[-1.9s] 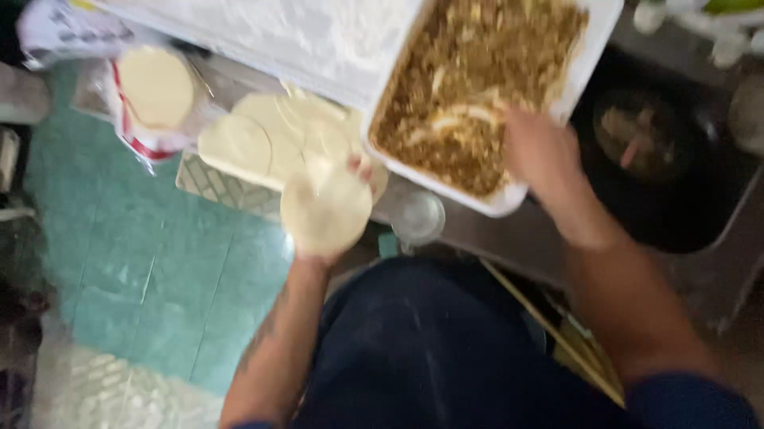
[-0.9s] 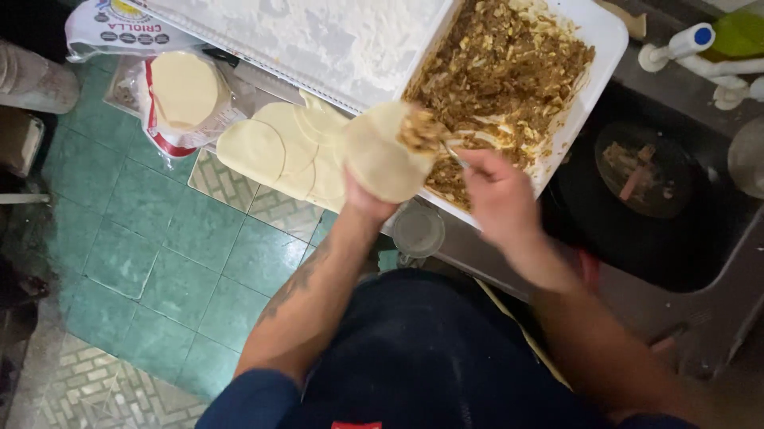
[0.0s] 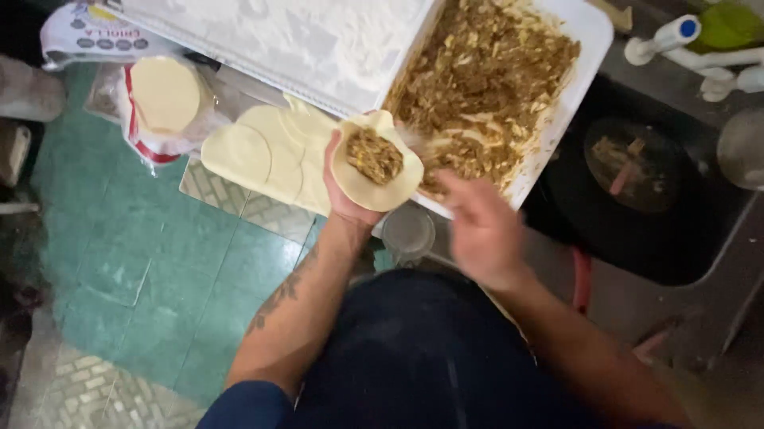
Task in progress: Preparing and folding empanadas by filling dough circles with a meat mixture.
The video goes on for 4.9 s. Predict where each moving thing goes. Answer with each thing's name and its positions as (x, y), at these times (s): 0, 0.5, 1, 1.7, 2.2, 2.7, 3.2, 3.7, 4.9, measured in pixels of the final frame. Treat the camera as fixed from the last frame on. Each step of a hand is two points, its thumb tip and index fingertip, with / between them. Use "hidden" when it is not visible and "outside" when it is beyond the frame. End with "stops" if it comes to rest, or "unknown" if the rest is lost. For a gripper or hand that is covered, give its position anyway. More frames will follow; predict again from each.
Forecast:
round dough disc / empanada: (376, 162) (337, 215) (188, 276) (11, 410) outside outside outside outside (109, 326)
metal spoon: (427, 170) (490, 221) stops
left hand: (330, 125)/(388, 110) (279, 185)/(345, 169) (262, 286)/(267, 248) outside/(13, 386) outside outside/(41, 424) outside/(128, 402) outside/(121, 421) (136, 363)/(98, 294)
right hand: (455, 196)/(443, 172) (424, 251)/(438, 230) (214, 287)/(225, 274) outside/(106, 391) outside/(55, 422) outside outside outside (125, 385)/(50, 321)

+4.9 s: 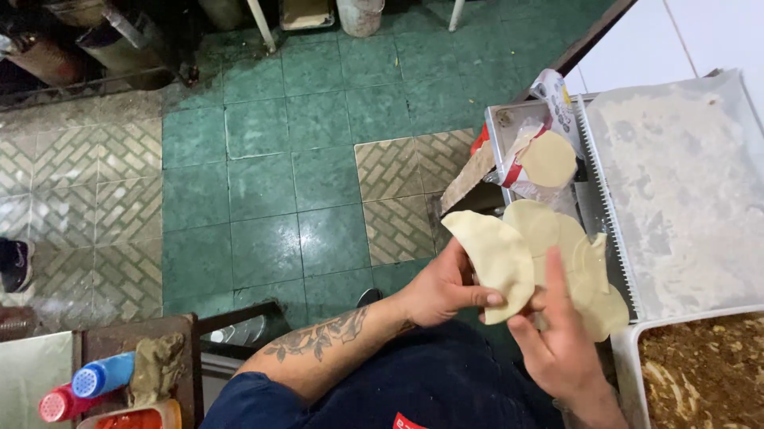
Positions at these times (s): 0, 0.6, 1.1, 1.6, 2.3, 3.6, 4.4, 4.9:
round dough disc / empanada: (495, 260) (480, 241) (467, 220) (476, 234) (474, 251) (474, 269) (473, 278) (472, 285)
left hand: (499, 301)/(500, 236) (496, 290)/(481, 218) (483, 275)/(467, 210) (488, 301)/(484, 219) (481, 306)/(479, 234) (479, 320)/(489, 256) (474, 324)/(488, 273) (473, 328)/(483, 293)
right hand: (512, 315)/(548, 250) (500, 298)/(554, 234) (490, 288)/(500, 280) (496, 300)/(506, 290) (493, 321)/(510, 313) (487, 311)/(505, 306) (483, 321)/(492, 311) (483, 324)/(490, 314)

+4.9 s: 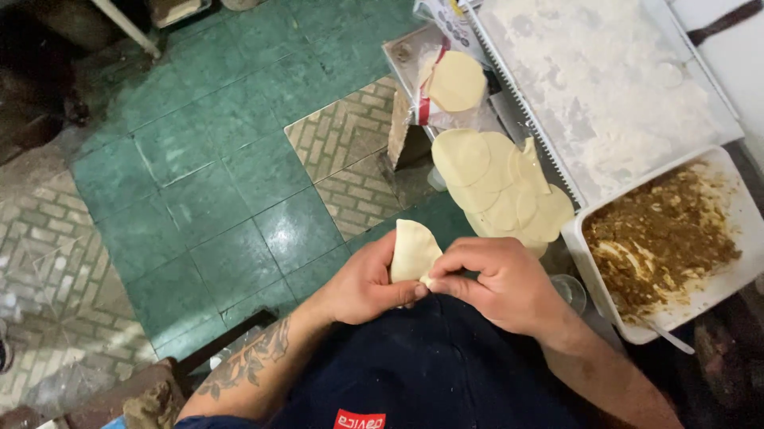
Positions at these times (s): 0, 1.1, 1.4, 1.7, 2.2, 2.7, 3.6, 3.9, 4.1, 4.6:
round dough disc / empanada: (414, 253) (417, 253) (412, 259) (449, 240) (520, 182) (517, 117) (510, 75) (503, 69) stops
round dough disc / empanada: (528, 170) (528, 170) (528, 170) (528, 170) (528, 170) (528, 170) (528, 170) (528, 170) (528, 170) (559, 197)
left hand: (426, 294)/(429, 256) (427, 288)/(424, 257) (421, 296)/(423, 279) (451, 271)/(447, 253) (491, 220)/(491, 216) (504, 154)/(510, 152) (501, 87)/(505, 81) (473, 172)/(487, 163) (478, 178)/(505, 163) (483, 172)/(506, 169)
right hand: (434, 288)/(436, 275) (433, 273)/(451, 267) (428, 292)/(435, 282) (453, 272)/(472, 267) (499, 234)/(517, 219) (501, 172)/(496, 169) (485, 252)/(505, 259) (507, 222)/(527, 216) (510, 220)/(535, 210) (519, 231)/(524, 230)

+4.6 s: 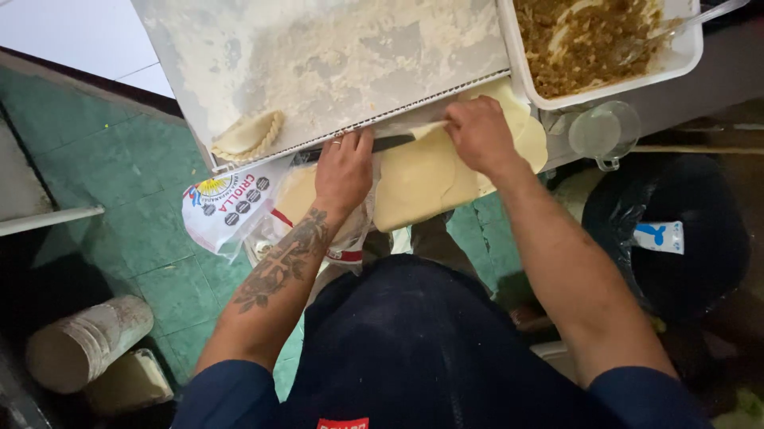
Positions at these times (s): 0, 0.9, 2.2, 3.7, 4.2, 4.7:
round dough disc / empanada: (444, 126) (418, 126) (613, 212) outside (747, 176) (633, 125)
metal spoon: (683, 24) (683, 24) (683, 24) (683, 24) (683, 24) outside
left hand: (364, 155)/(367, 125) (383, 163)/(383, 146) (497, 144)/(508, 156) (586, 175)/(595, 119) (576, 176)/(587, 131) (499, 136)/(536, 97)
right hand: (449, 124)/(450, 116) (441, 113)/(438, 108) (570, 183)/(558, 171) (675, 271)/(634, 197) (751, 32)/(750, 6) outside

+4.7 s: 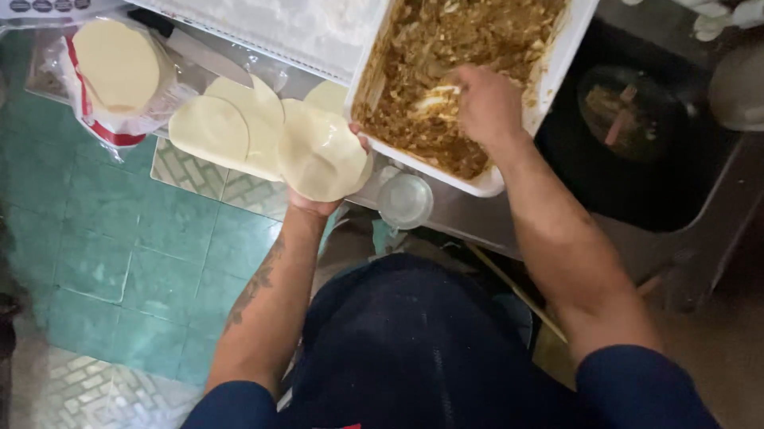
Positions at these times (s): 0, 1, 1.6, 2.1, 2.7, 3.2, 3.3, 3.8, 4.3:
round dough disc / empanada: (323, 156) (374, 75) (368, 87) (340, 134) (206, 233) (65, 353) (38, 395) outside outside
metal spoon: (454, 89) (417, 84) (399, 105) (488, 176) (479, 203) stops
left hand: (298, 134)/(342, 123) (331, 43)/(386, 17) (321, 56)/(380, 27) (263, 117)/(360, 84) (176, 273)/(238, 191) (103, 394)/(127, 293) outside/(119, 323) outside/(83, 423) outside/(111, 402)
right hand: (471, 97)/(462, 81) (439, 138)/(430, 112) (432, 154)/(422, 124) (479, 184)/(498, 167) (272, 298)/(292, 260) outside/(118, 341) outside/(68, 409) outside outside

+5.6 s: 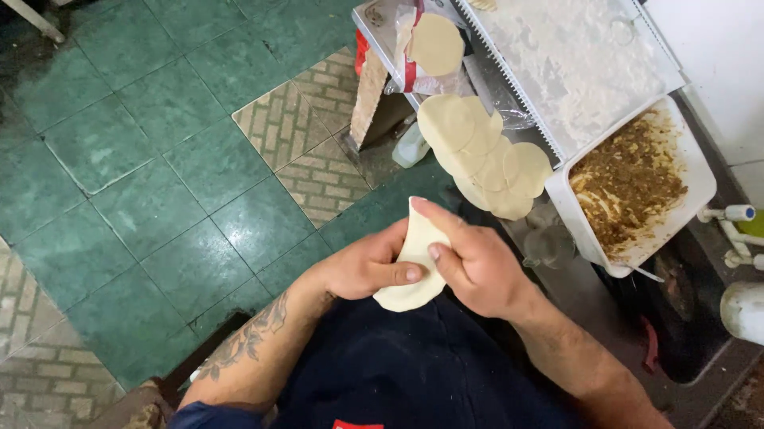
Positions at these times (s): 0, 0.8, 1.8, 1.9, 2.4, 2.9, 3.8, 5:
round dough disc / empanada: (414, 260) (422, 201) (410, 194) (412, 197) (420, 199) (425, 207) (429, 217) (440, 238)
left hand: (423, 273)/(446, 226) (434, 240)/(416, 176) (432, 245)/(404, 176) (433, 245)/(408, 175) (432, 257)/(418, 170) (438, 264)/(428, 180) (437, 270)/(437, 196) (454, 277)/(454, 230)
right hand: (430, 250)/(423, 193) (450, 239)/(464, 176) (445, 248)/(463, 235) (445, 265)/(460, 246) (451, 274)/(456, 247) (453, 270)/(455, 252) (456, 285)/(459, 257) (452, 267)/(457, 255)

